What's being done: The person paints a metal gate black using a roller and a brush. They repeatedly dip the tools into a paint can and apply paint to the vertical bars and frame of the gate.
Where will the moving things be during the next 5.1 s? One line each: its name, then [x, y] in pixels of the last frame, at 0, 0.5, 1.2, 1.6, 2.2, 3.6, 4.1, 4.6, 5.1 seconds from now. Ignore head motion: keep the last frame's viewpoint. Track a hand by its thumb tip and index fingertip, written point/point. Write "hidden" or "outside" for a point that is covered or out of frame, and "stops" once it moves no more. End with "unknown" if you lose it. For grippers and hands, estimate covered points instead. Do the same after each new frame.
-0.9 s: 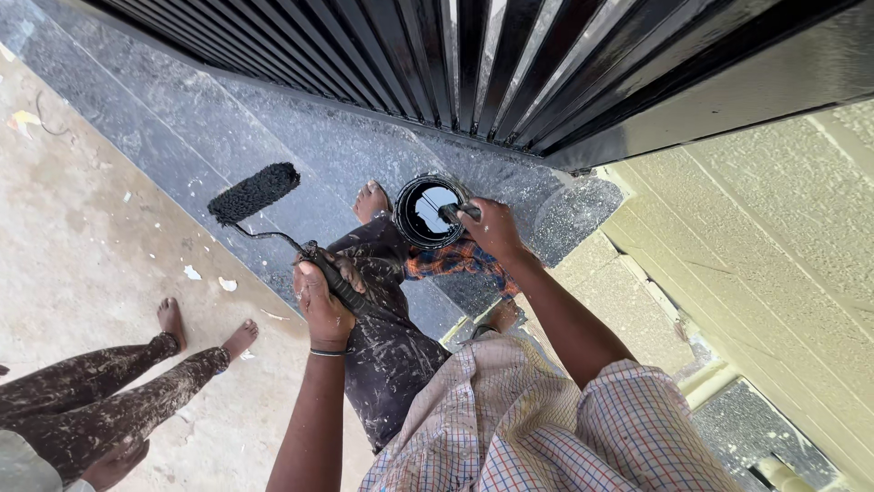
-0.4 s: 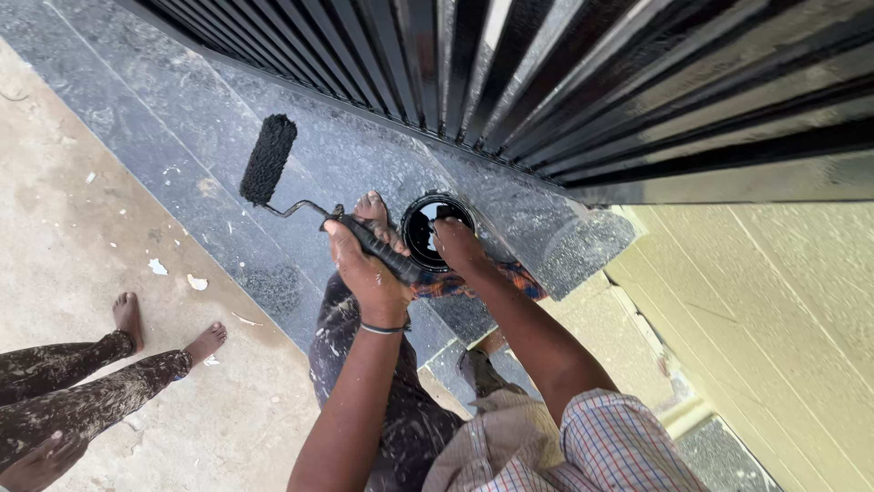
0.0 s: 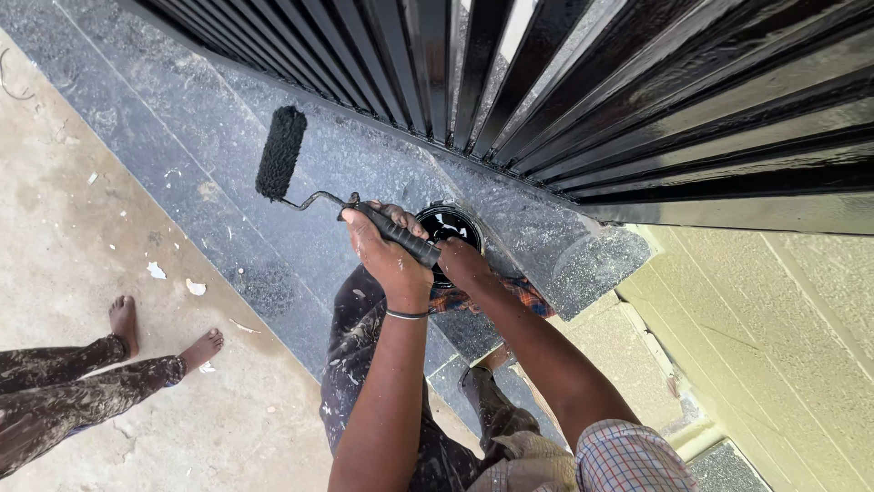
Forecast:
black paint roller: [321, 195] [314, 195] [339, 158] [334, 127] [337, 122] [349, 146] [338, 144] [308, 122] [302, 133]
paint brush with black handle: [445, 243] [456, 244] [524, 272] [522, 255] [442, 167] [450, 193] [457, 200] [402, 140] [393, 134]
left hand: [343, 216]/[378, 213] [332, 203]/[368, 201] [379, 178]/[389, 193] [341, 163]/[361, 173] [333, 162]/[359, 165] [359, 174]/[360, 177] [346, 172]/[354, 175] [322, 159]/[345, 159] [318, 165]/[340, 166]
right hand: [438, 256]/[441, 252] [445, 239]/[446, 241] [548, 278]/[546, 274] [528, 285]/[523, 280] [453, 210]/[455, 203] [457, 221]/[463, 217] [462, 230]/[473, 221] [418, 187]/[429, 177] [406, 182]/[418, 176]

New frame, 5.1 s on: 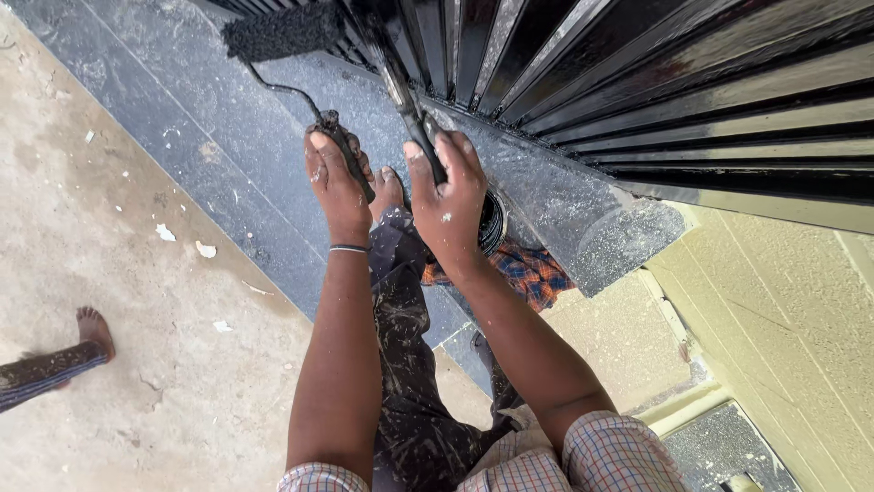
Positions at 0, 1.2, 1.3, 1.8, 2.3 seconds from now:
black paint roller: [298, 92] outside outside outside outside
paint brush with black handle: [403, 98] [581, 274] [575, 267] [650, 243] [672, 247]
left hand: [315, 130]/[340, 133] outside/[361, 18] outside outside/[397, 24] outside
right hand: [417, 155]/[429, 148] [590, 308]/[583, 300] [590, 307]/[582, 299] [667, 288]/[656, 266] [704, 279]/[685, 254]

